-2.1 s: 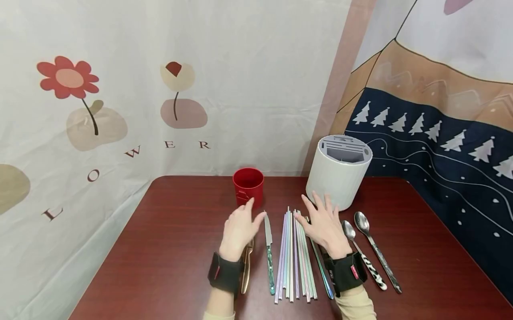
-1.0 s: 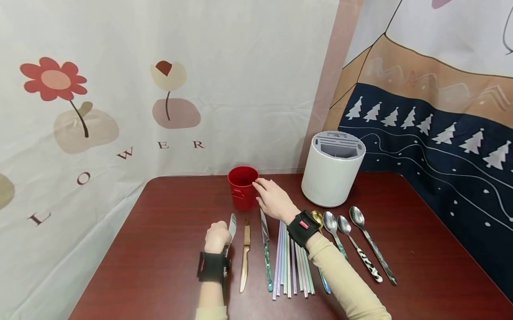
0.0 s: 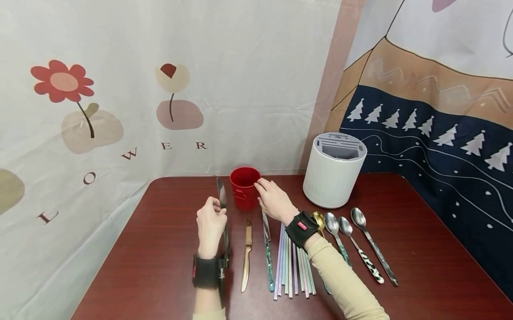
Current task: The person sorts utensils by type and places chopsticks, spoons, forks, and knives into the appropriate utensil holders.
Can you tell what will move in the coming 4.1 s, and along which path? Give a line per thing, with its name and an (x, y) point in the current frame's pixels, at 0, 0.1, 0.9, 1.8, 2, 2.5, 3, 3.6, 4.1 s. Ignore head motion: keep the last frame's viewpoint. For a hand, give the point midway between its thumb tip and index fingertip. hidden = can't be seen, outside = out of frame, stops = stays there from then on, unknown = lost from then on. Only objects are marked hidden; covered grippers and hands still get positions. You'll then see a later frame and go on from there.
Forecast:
silver table knife: (225, 216) (226, 212) (231, 184) (228, 177) (229, 177) (237, 177) (229, 177) stops
left hand: (223, 209) (223, 205) (230, 188) (222, 176) (226, 177) (236, 179) (231, 183) (241, 213) (251, 245)

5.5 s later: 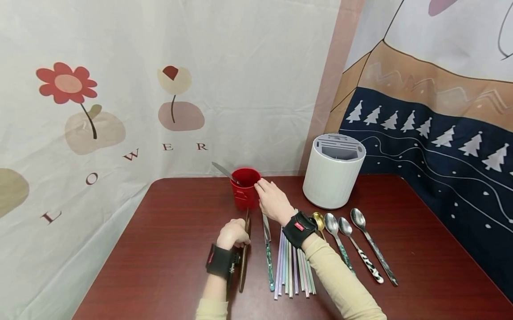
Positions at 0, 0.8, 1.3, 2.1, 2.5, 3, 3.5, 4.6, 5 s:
gold knife: (245, 249) (237, 217) (238, 196) (237, 175) (238, 178) (239, 178) (239, 177) (230, 176) (230, 176)
left hand: (248, 245) (236, 211) (236, 192) (236, 174) (238, 178) (240, 181) (240, 183) (263, 226) (271, 234)

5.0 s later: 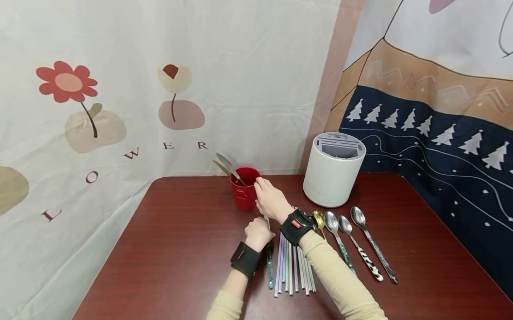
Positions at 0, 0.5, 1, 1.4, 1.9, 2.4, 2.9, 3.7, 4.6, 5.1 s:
knife with green marbled handle: (269, 247) (268, 247) (266, 244) (257, 237) (247, 220) (239, 196) (236, 186) (235, 180) (231, 180) (230, 179)
left hand: (271, 232) (268, 232) (267, 229) (256, 224) (244, 205) (240, 190) (239, 183) (240, 180) (233, 182) (237, 189)

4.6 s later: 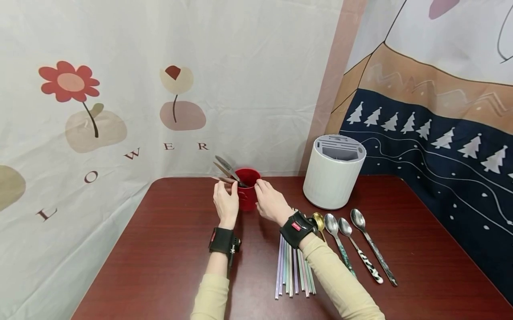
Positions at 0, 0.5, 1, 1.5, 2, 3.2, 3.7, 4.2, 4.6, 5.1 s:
spoon with dark gray handle: (371, 244) (371, 244) (371, 244) (371, 244) (371, 244) (371, 239) (375, 228) (384, 200) (397, 181) (390, 149)
left hand: (234, 183) (238, 190) (243, 191) (243, 191) (247, 188) (328, 160) (332, 161) stops
right hand: (257, 194) (258, 195) (277, 200) (335, 207) (371, 234) (375, 242) (376, 223) (392, 197) (406, 180) (400, 144)

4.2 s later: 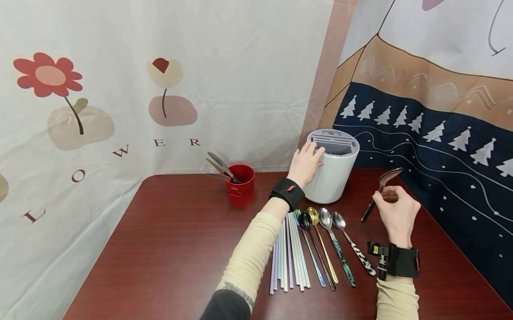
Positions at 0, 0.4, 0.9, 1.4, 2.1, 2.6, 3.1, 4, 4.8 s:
spoon with dark gray handle: (378, 196) (391, 176) (384, 145) (360, 148) (355, 148) (353, 147) (330, 148) stops
right hand: (385, 192) (399, 175) (394, 139) (369, 142) (358, 145) (356, 149) (366, 152) (362, 183) (350, 230)

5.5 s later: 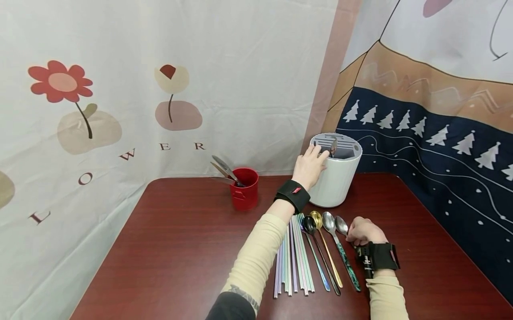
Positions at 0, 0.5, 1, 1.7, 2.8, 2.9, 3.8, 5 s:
spoon with black-and-white handle: (355, 247) (355, 244) (361, 231) (367, 202) (389, 173) (388, 167) (361, 153) (354, 154)
right hand: (353, 241) (355, 238) (360, 224) (375, 196) (398, 175) (396, 169) (367, 146) (366, 158)

